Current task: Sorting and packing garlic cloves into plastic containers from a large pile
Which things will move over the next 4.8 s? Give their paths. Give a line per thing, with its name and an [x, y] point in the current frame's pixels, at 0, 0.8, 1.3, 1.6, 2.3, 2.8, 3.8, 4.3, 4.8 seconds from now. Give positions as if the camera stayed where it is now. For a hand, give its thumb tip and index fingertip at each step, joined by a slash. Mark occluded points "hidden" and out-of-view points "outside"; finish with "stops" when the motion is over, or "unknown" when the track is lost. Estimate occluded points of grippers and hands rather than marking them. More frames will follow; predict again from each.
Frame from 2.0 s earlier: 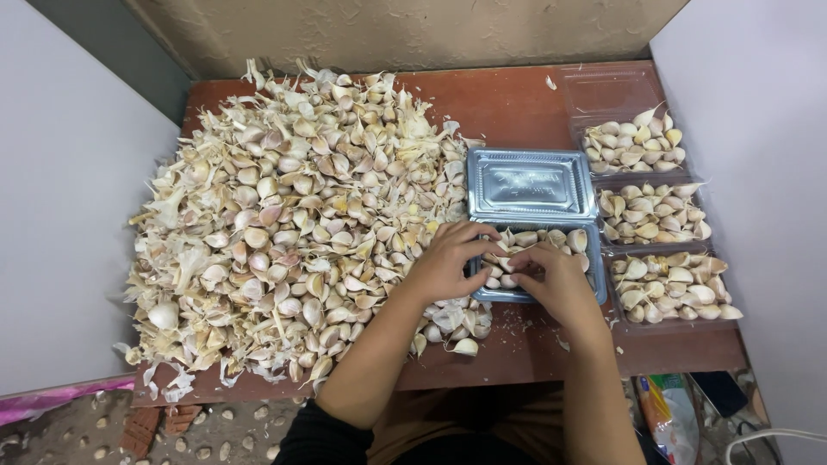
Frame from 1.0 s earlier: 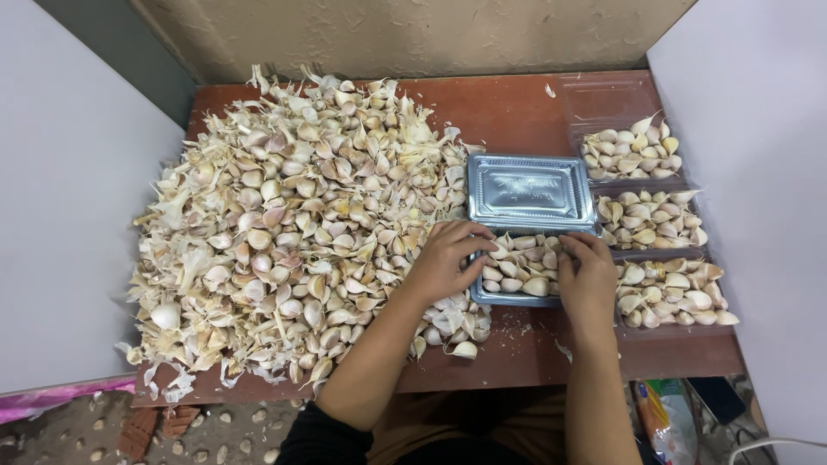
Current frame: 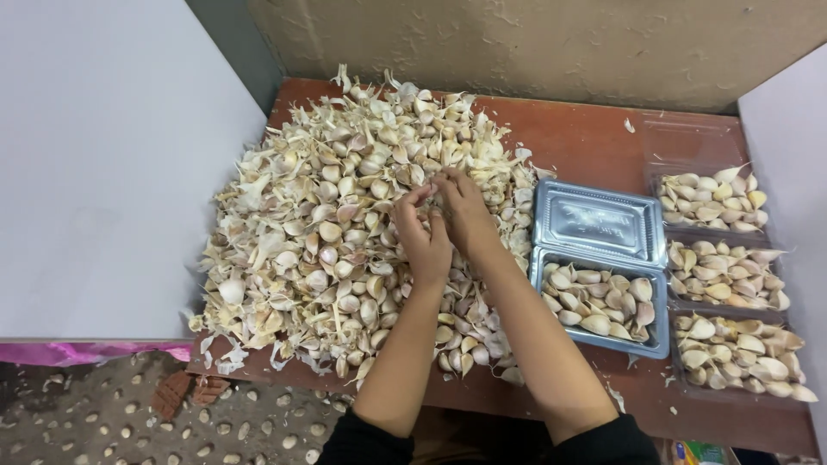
pale garlic clove: hidden [498, 203] [522, 251] [522, 252] [533, 262] [532, 264] [622, 268] [601, 270] [587, 270]
left hand: [433, 213]/[431, 191] [467, 221]/[462, 198] [520, 263]/[525, 238] [527, 267]/[528, 246] [519, 264]/[538, 249] [517, 252]/[523, 240] [543, 272]/[544, 273] stops
right hand: [433, 215]/[433, 182] [476, 207]/[481, 199] [525, 244]/[525, 234] [522, 251]/[527, 235] [533, 253]/[530, 237] [542, 252]/[532, 242] [592, 263]/[602, 261] [580, 273]/[585, 264] [566, 275]/[570, 268]

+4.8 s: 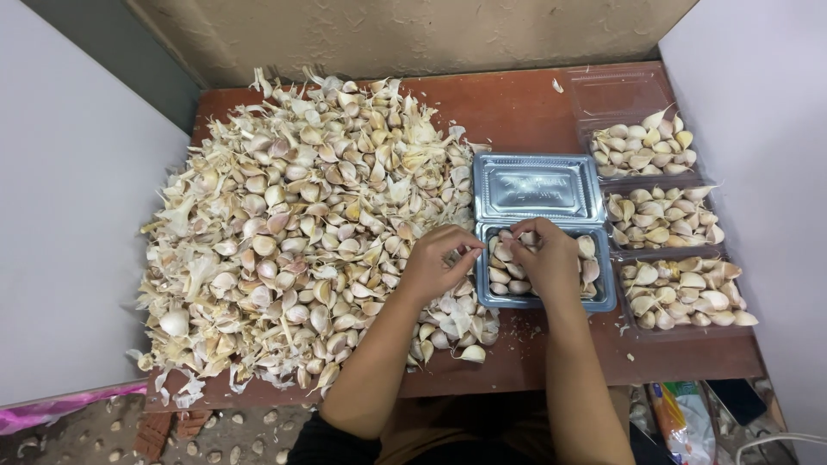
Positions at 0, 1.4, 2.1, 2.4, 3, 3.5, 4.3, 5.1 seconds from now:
pale garlic clove: [529, 239] [585, 232] [581, 243] [580, 244] [580, 236] [578, 240] stops
right hand: [510, 247]/[512, 240] [567, 235]/[570, 225] [576, 243]/[576, 236] [579, 241]/[586, 242] [576, 242]/[583, 239] [577, 250]/[577, 230] [574, 247]/[591, 248] [570, 251]/[591, 253]

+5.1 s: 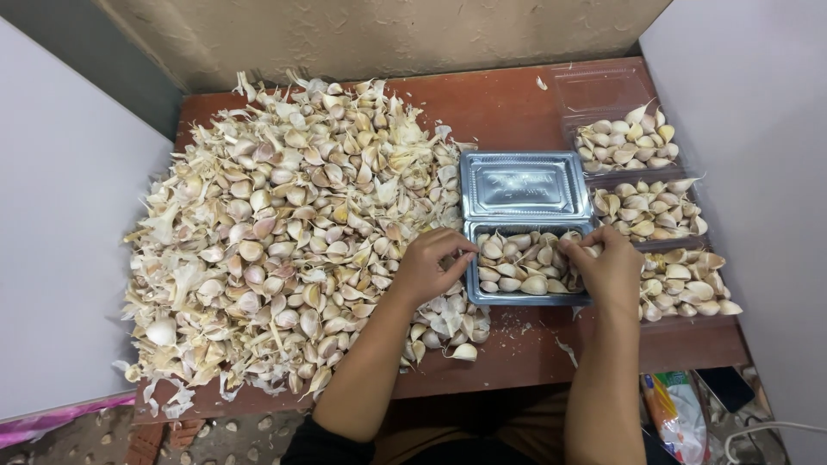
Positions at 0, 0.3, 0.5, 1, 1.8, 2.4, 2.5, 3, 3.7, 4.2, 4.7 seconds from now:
left hand: [473, 252]/[477, 251] [474, 252]/[478, 251] [474, 253]/[477, 252] [474, 252]/[477, 252] [471, 253]/[475, 251] [477, 259]/[482, 255] [478, 260]/[483, 257] [491, 273]/[494, 266] stops
right hand: [561, 246]/[582, 248] [565, 243]/[582, 246] [565, 242]/[576, 234] [567, 245]/[567, 235] [573, 244]/[577, 235] [558, 252]/[552, 242] [542, 257]/[538, 245] [536, 273]/[533, 260] [539, 270]/[537, 230] [527, 271]/[521, 249] [516, 272]/[514, 260]

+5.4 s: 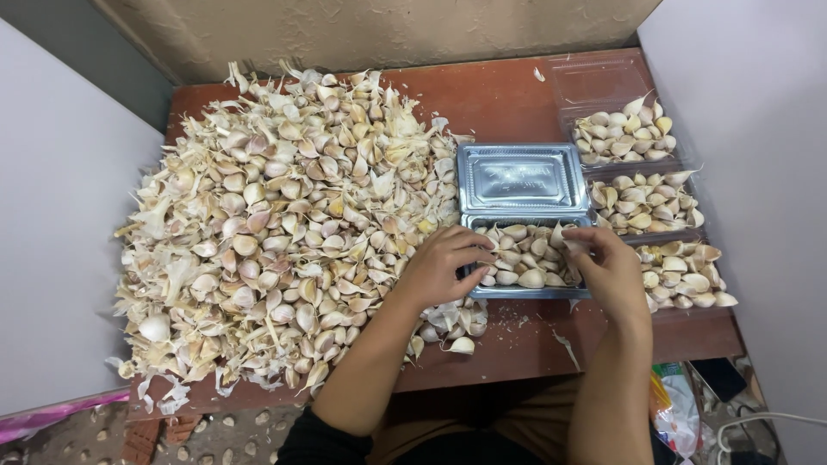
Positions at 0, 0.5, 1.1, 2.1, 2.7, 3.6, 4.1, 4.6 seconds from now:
plump white garlic clove: hidden hidden hidden hidden hidden hidden [457, 227] [477, 244]
left hand: [487, 269]/[494, 263] [487, 268]/[492, 263] [488, 269]/[493, 263] [479, 258]/[489, 237] [450, 233]/[466, 222] [357, 213]/[363, 199] [446, 225]/[450, 210] [467, 245]/[466, 235]
right hand: [570, 255]/[564, 231] [547, 264]/[550, 250] [547, 266]/[550, 252] [571, 270]/[570, 248] [517, 259]/[515, 245] [397, 236]/[389, 223] [452, 243]/[456, 220] [476, 257]/[480, 233]

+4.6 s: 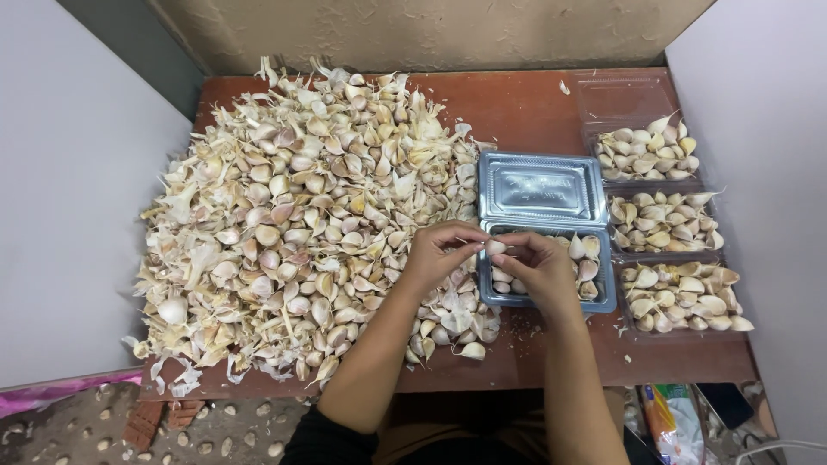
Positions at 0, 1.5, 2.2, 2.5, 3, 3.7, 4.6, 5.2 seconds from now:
plump white garlic clove: [495, 247] [513, 237] [505, 238] stops
left hand: [485, 247]/[485, 237] [496, 267]/[501, 254] [495, 262]/[501, 241] [497, 263]/[504, 248] [509, 293]/[511, 275] [493, 262]/[503, 253] [423, 211]/[429, 197] [451, 223]/[453, 199]
right hand: [492, 260]/[497, 237] [526, 243]/[520, 232] [511, 238]/[504, 231] [512, 242]/[511, 236] [558, 256]/[557, 243] [529, 246]/[528, 231] [439, 202]/[434, 197] [465, 215]/[469, 204]

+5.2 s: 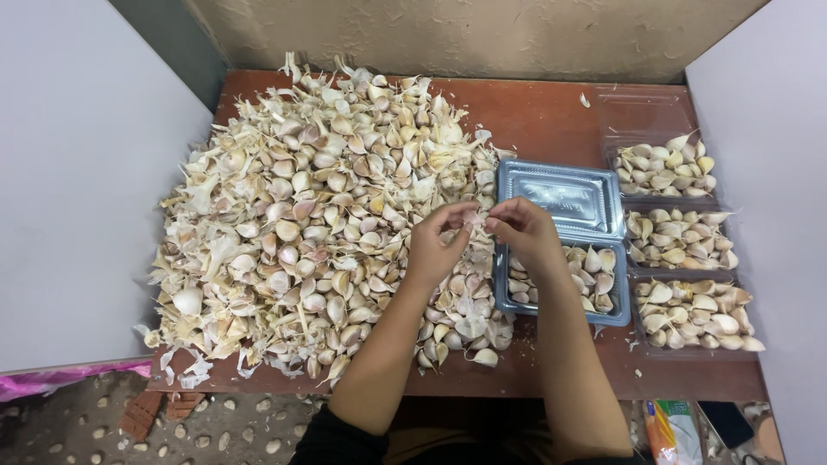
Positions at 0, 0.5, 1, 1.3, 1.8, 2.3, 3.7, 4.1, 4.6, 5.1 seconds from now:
small pinkish garlic clove: [479, 222] [537, 257] [557, 260] [557, 263] [556, 258] hidden hidden hidden hidden hidden
left hand: [473, 229]/[476, 206] [510, 262]/[513, 252] [510, 263]/[516, 252] [508, 262]/[515, 252] [508, 261]/[515, 253] [500, 252]/[509, 244] [485, 241]/[497, 240] [485, 243]/[499, 241] [484, 244]/[500, 240] [455, 219]/[467, 212]
right hand: [486, 223]/[490, 212] [527, 268]/[531, 247] [560, 254]/[563, 245] [558, 275]/[556, 256] [560, 249]/[556, 240] [572, 256]/[563, 250] [611, 301]/[625, 258] [608, 294]/[611, 261] [603, 294]/[598, 270] [558, 277]/[549, 259]

